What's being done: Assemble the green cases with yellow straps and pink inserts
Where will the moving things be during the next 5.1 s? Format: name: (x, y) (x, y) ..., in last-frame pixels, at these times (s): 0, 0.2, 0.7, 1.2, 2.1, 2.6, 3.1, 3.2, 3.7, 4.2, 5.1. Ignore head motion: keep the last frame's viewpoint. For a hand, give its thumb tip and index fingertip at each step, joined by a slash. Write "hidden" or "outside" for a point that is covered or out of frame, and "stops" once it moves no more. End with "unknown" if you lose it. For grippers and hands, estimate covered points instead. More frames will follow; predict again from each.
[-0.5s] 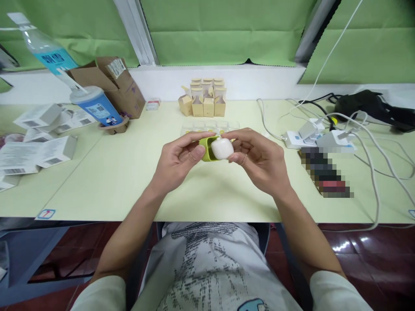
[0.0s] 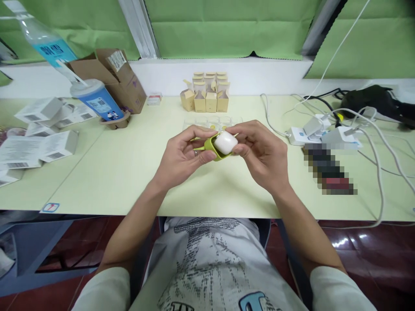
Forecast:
pale pinkish-white insert: (226, 143) (223, 142) (222, 143) (226, 141) (222, 143) (223, 145) (225, 149) (224, 151) (224, 151) (219, 153) (227, 144)
left hand: (220, 154)/(216, 138) (226, 160)/(221, 128) (227, 163)/(222, 133) (226, 161)/(223, 135) (224, 158)/(218, 131) (228, 165)/(217, 134) (229, 171)/(211, 148) (229, 173)/(211, 151) (230, 171)/(211, 153) (231, 171)/(210, 148) (228, 167)/(212, 140)
right hand: (229, 145)/(224, 134) (229, 145)/(224, 134) (222, 151)/(217, 136) (227, 149)/(224, 134) (225, 150)/(221, 137) (218, 152)/(214, 138) (216, 154)/(213, 143) (216, 156)/(212, 145) (217, 155)/(211, 144) (222, 154)/(202, 143) (229, 150)/(215, 130)

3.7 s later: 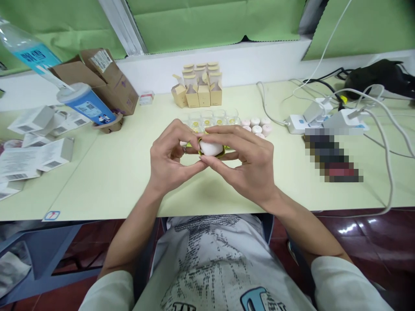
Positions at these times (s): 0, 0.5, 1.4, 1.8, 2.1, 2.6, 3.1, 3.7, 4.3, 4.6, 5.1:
green case with yellow strap: (204, 149) (202, 149) (208, 147) (204, 142) (201, 145) (190, 150) (202, 147) (201, 147) (197, 146) (204, 149) (203, 151)
pale pinkish-white insert: (211, 148) (207, 150) (213, 140) (214, 141) (213, 143) (226, 125) (214, 132) (209, 142) (197, 135) (204, 141) (203, 147)
left hand: (220, 169)/(200, 151) (221, 168)/(198, 146) (218, 164)/(200, 137) (213, 152)/(211, 134) (212, 153)/(206, 136) (199, 131)/(196, 136) (217, 166)/(203, 126) (215, 168)/(199, 132) (223, 161)/(198, 127) (222, 166)/(209, 128) (214, 156)/(212, 137)
right hand: (204, 153)/(197, 142) (212, 151)/(186, 142) (217, 147)/(198, 126) (214, 149)/(206, 132) (210, 152)/(204, 137) (232, 130)/(225, 109) (215, 141)/(211, 118) (210, 146)/(199, 134) (209, 144)/(206, 131) (220, 143)/(205, 137) (219, 145)/(202, 141)

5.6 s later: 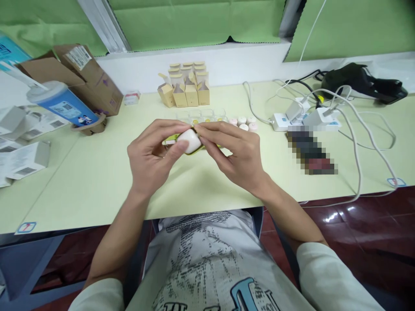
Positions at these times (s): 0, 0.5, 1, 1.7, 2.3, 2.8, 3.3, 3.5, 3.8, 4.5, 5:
green case with yellow strap: hidden hidden hidden (159, 151) (169, 149) (169, 148) (166, 146) (164, 146) (161, 151) stops
pale pinkish-white insert: (189, 141) (194, 133) hidden hidden (169, 155) (170, 154) (168, 154) stops
green case with yellow strap: hidden hidden hidden (182, 146) (182, 146) (182, 146) (182, 146) (182, 146) (182, 146) (183, 146) (186, 157)
left hand: (189, 143)/(191, 129) (169, 133)/(177, 158) (178, 139)/(164, 100) (167, 152)/(162, 143) (165, 150)/(166, 146) (166, 148)/(165, 147) (174, 154)/(170, 133) (178, 153)/(174, 130) (168, 140)/(166, 127) (188, 154)/(184, 134) (191, 164)/(188, 148)
right hand: (205, 141)/(187, 133) (195, 145)/(198, 117) (204, 138)/(200, 118) (207, 139)/(197, 136) (205, 139)/(197, 144) (204, 140)/(196, 146) (226, 129)/(217, 133) (249, 123)/(243, 125) (248, 134)/(242, 129) (246, 145)/(235, 133) (238, 146)/(233, 135)

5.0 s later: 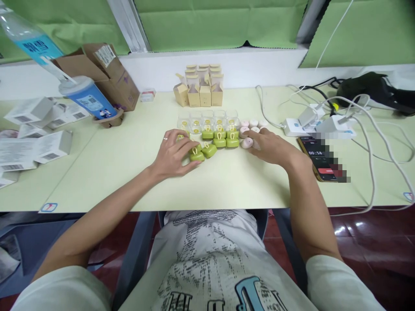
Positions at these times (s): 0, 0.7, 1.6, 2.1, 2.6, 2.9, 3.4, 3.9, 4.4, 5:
green case with yellow strap: hidden hidden (187, 159) (181, 151) (182, 132) (206, 139) (201, 142) (199, 139) (200, 143) (209, 146)
green case with yellow strap: (196, 155) (201, 168) stops
green case with yellow strap: (209, 150) (203, 151) (204, 143) stops
pink insert: (255, 143) (254, 143) (254, 143) (254, 143) (258, 118) (226, 128) (211, 139) (210, 136) (205, 133) (202, 138)
left hand: (202, 162)/(199, 146) (193, 155)/(192, 158) (189, 152)/(192, 152) (174, 162)/(199, 159) (183, 142)/(189, 127) (211, 152)/(207, 116) (211, 151)/(210, 128) (214, 149)/(210, 123) (224, 152)/(204, 123) (216, 152)/(214, 128)
right hand: (248, 148)/(243, 136) (211, 148)/(207, 152) (205, 144)/(204, 146) (259, 145)/(257, 137) (251, 126)/(251, 105) (223, 142)/(222, 121) (215, 145)/(210, 125) (215, 142)/(211, 126) (204, 147)/(203, 120) (213, 147)/(211, 136)

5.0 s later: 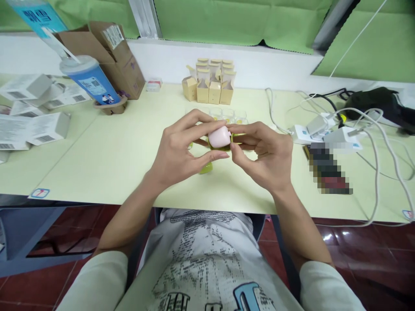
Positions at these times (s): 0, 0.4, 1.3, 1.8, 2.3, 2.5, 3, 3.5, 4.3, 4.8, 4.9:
green case with yellow strap: (222, 145) (230, 140) (233, 134) (234, 127) (213, 116) (201, 121) (201, 130) stops
pink insert: (219, 136) (227, 144) (222, 131) (223, 125) (208, 124) (206, 127) (203, 133) stops
left hand: (229, 153)/(230, 127) (227, 151)/(234, 139) (231, 139)/(234, 123) (222, 131)/(219, 100) (180, 118)/(182, 120) (185, 126)/(188, 125) (189, 129)/(191, 129) (190, 128)/(191, 129) (184, 121)/(183, 113) (188, 130)/(187, 113) (198, 156)/(204, 142)
right hand: (227, 146)/(226, 135) (236, 146)/(228, 142) (222, 149)/(227, 118) (227, 137)/(233, 111) (206, 128)/(204, 104) (201, 130)/(195, 115) (203, 136)/(199, 127) (204, 132)/(200, 129) (224, 100)/(223, 105) (252, 143)/(254, 138) (253, 148)/(252, 140)

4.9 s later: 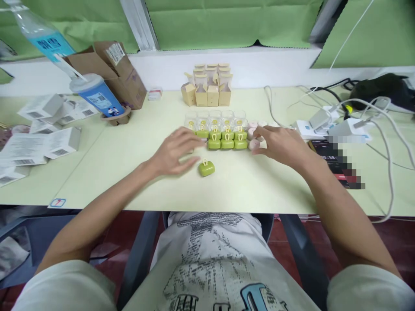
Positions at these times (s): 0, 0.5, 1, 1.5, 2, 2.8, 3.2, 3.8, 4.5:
green case with yellow strap: (207, 168) (217, 159) (212, 160) (211, 164) (212, 164) (218, 161) (219, 163) (224, 161) (228, 160)
pink insert: (254, 144) (246, 138) (223, 161) (220, 163) (220, 164) (227, 163) (225, 164) (224, 160) (223, 155)
left hand: (199, 159)/(204, 145) (221, 175)/(222, 151) (222, 178)/(219, 152) (224, 182)/(220, 154) (227, 184)/(221, 155) (220, 169)/(216, 162) (222, 169)/(213, 160) (221, 166)/(215, 154) (219, 167)/(222, 147)
right hand: (254, 147)/(252, 139) (250, 135)/(242, 129) (226, 170)/(220, 156) (224, 169)/(218, 157) (221, 173)/(219, 155) (221, 171)/(217, 159) (220, 170)/(215, 159) (218, 169)/(214, 152) (220, 173)/(223, 146)

